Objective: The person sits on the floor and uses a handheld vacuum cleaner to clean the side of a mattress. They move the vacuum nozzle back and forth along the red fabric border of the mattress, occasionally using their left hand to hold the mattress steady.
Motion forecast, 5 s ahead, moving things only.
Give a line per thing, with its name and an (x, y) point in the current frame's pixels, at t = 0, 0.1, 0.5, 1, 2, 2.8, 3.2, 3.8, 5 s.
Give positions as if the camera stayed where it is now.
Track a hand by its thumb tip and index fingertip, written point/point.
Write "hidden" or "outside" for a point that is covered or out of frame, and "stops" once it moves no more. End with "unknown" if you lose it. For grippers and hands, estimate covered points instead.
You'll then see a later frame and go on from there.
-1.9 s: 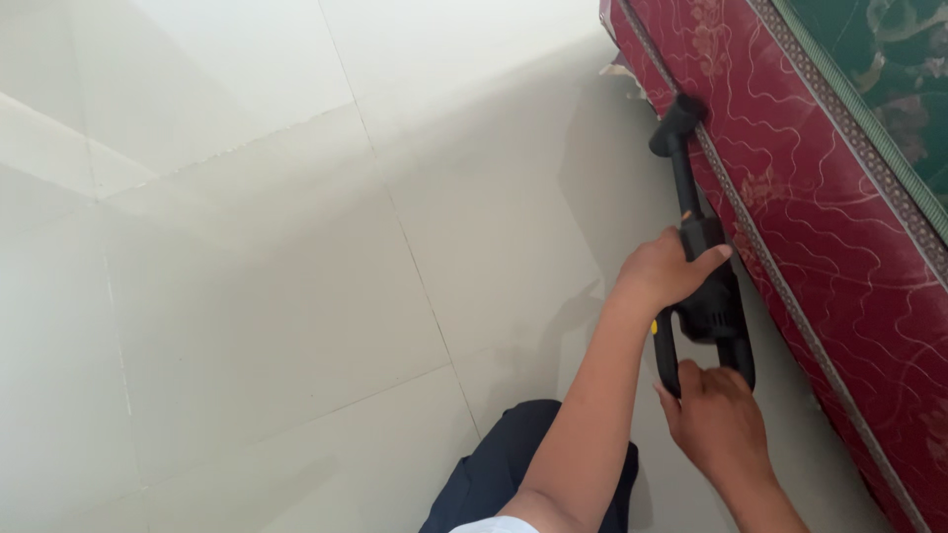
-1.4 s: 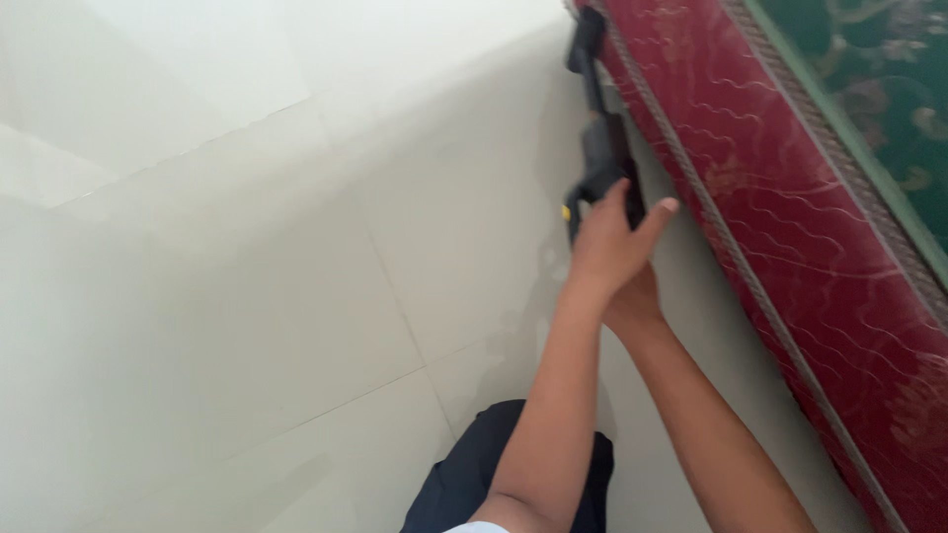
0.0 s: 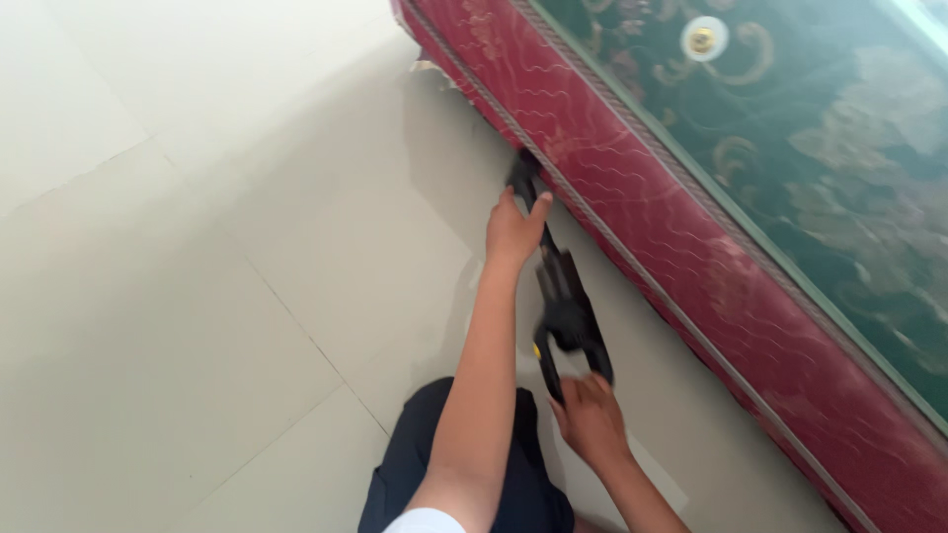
black handheld vacuum cleaner: (561, 289) (594, 332) (669, 431) (622, 341) (631, 376) (670, 397) outside (664, 406) (718, 500)
left hand: (549, 195)/(508, 187) (570, 221)/(522, 210) (667, 382)/(631, 392) (621, 309)/(612, 327) (639, 354)/(610, 352) (661, 382)/(639, 373) outside/(733, 498) (659, 385)/(635, 367) (657, 419)/(655, 417)
right hand: (551, 398)/(562, 389) (580, 448)/(593, 437) outside (603, 454)/(623, 444) (649, 465)/(660, 443) (628, 502)/(657, 502) outside (625, 527)/(649, 517) outside

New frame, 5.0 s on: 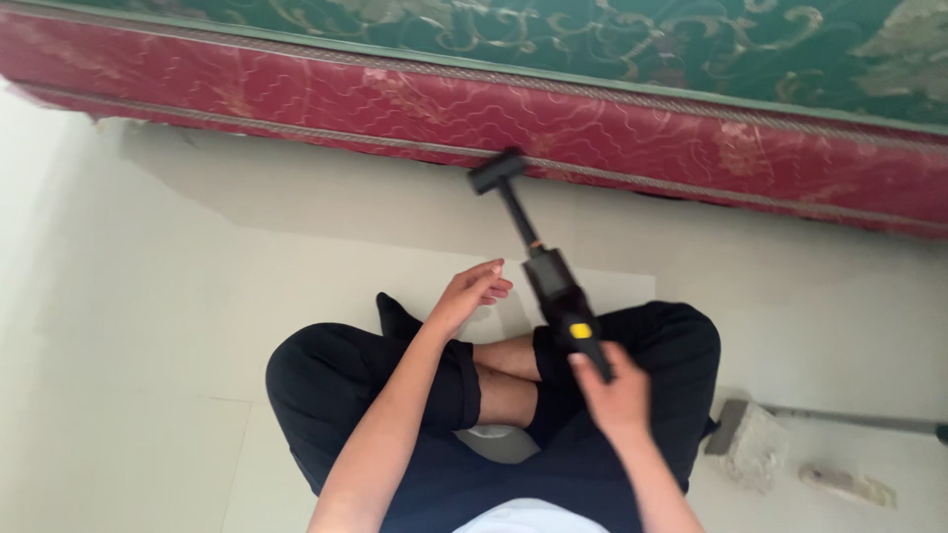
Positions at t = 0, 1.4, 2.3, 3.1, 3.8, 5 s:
black handheld vacuum cleaner: (554, 284) (678, 302) (850, 299) outside outside outside
left hand: (494, 266)/(503, 263) (530, 283)/(530, 268) (713, 336)/(711, 309) stops
right hand: (577, 354)/(590, 347) (731, 375)/(722, 372) (851, 360)/(825, 360) outside outside/(939, 294) (925, 331)/(904, 337)

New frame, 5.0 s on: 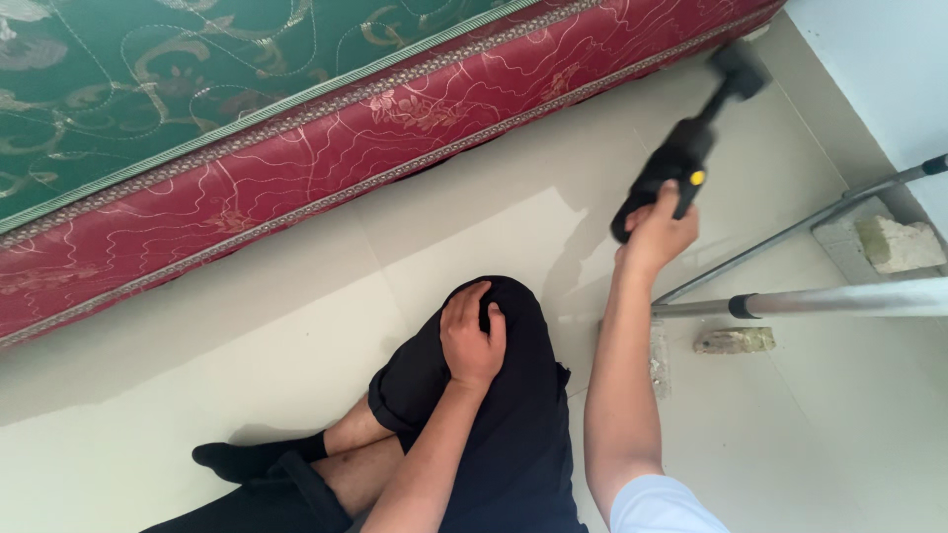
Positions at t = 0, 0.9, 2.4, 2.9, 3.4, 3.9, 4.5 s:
black handheld vacuum cleaner: (686, 145) (702, 129) (655, 122) (547, 234) (527, 276) (540, 255) (533, 255)
left hand: (492, 304)/(487, 285) (492, 306)/(488, 286) (490, 303)/(487, 286) (489, 312)/(484, 295) (395, 240)/(381, 219) (378, 163)/(332, 105) (364, 176)/(339, 115)
right hand: (675, 180)/(665, 194) (679, 163)/(673, 179) (642, 198)/(629, 212) (537, 342)/(538, 339) (525, 386)/(527, 381) (572, 361)/(567, 369) (583, 364)/(572, 368)

